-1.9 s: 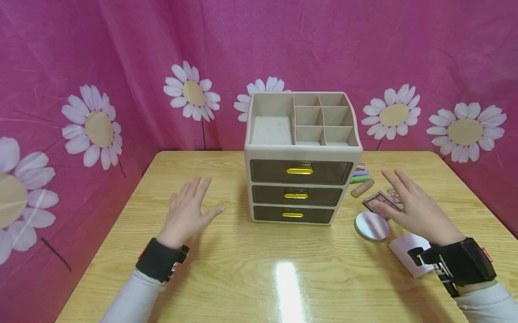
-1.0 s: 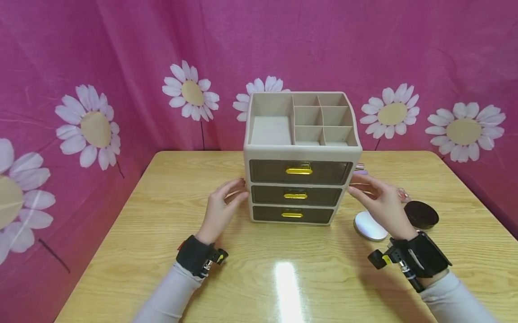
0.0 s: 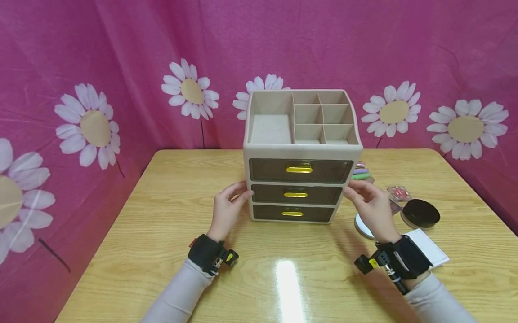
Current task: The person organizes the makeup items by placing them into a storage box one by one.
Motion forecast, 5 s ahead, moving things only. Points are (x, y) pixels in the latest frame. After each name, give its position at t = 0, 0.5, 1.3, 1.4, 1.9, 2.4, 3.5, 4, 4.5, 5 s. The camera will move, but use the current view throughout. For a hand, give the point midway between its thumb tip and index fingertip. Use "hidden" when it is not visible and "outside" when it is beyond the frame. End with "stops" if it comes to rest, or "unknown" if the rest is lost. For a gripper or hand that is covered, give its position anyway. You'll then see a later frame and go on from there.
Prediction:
beige makeup storage box: (300, 153) (300, 151) (299, 141) (298, 139) (298, 133) (298, 130) stops
translucent drawer with gold handle: (299, 170) (300, 168) (298, 154) (298, 152) (298, 144) (298, 139) stops
left hand: (255, 186) (255, 185) (257, 173) (257, 171) (258, 164) (259, 160) (260, 156) (250, 155) (246, 158) (255, 158)
right hand: (344, 185) (345, 183) (341, 168) (340, 166) (337, 159) (336, 153) stops

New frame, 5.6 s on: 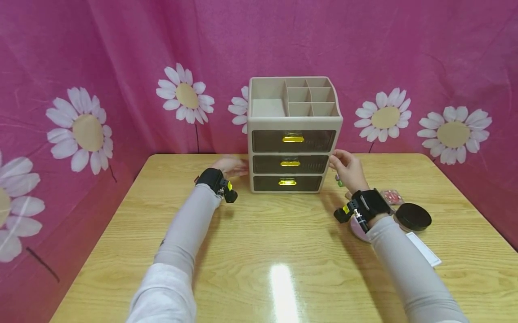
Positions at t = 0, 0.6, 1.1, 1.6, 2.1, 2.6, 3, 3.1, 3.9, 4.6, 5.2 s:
translucent drawer with gold handle: (293, 140) (293, 140) (293, 140) (293, 140) (293, 140) (293, 141) (294, 147) (294, 149) (297, 163) (298, 169) (299, 169)
right hand: (330, 155) (335, 132) (295, 142) (290, 141) (291, 140) (291, 140) (292, 148) (293, 151) (295, 168) (298, 177) (298, 180)

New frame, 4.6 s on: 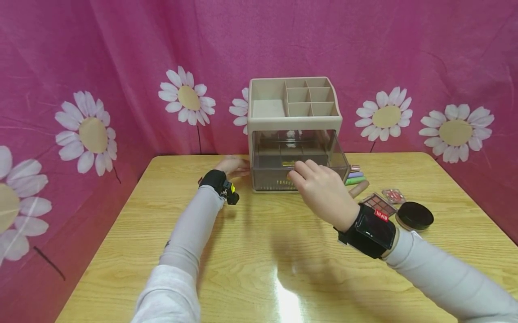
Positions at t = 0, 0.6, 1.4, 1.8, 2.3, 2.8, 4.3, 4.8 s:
small white box: (406, 246) (406, 246) (406, 246) (406, 246) (406, 246) (406, 246) (396, 228) (368, 169)
right hand: (297, 176) (297, 180) (350, 188) (378, 197) (397, 220) (395, 236) (404, 221) (386, 170)

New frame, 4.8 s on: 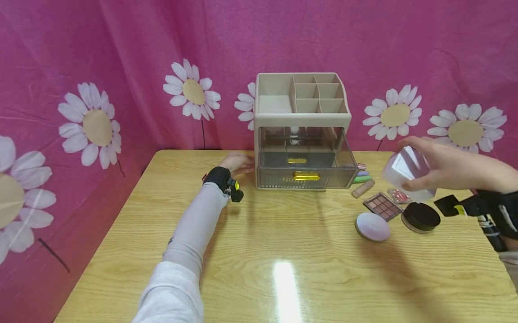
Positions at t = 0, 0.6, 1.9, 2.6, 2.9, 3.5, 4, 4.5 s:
small white box: (410, 174) (361, 137) (285, 150) (284, 152) (282, 152) (280, 147) stops
right hand: (396, 170) (348, 140) (279, 154) (277, 157) (275, 156) stops

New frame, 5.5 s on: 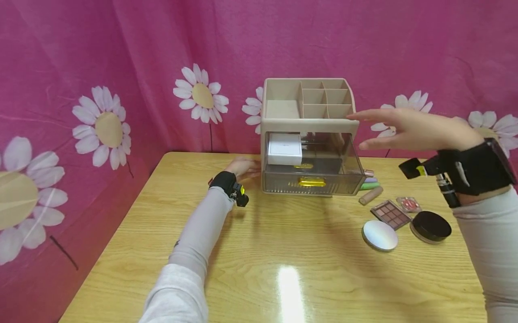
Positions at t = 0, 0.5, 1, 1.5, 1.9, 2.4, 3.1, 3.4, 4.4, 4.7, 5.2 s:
round mirrored compact: (380, 235) (380, 235) (380, 235) (378, 235) (378, 235) (377, 235) (398, 199) (403, 158) (326, 141) (322, 148) (320, 153)
right hand: (355, 136) (384, 177) (373, 217) (369, 231) (369, 232) (368, 233) (387, 202) (391, 163) (323, 146) (320, 152) (322, 161)

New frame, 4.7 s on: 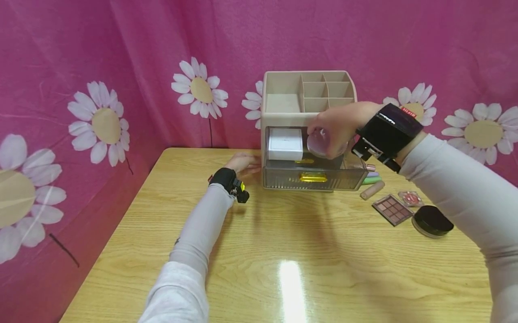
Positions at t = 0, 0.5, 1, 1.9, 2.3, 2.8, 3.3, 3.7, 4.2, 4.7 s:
right hand: (321, 148) (324, 156) (325, 155) (322, 154) (314, 153) (323, 138) (402, 135) (427, 158) (419, 200) (417, 214)

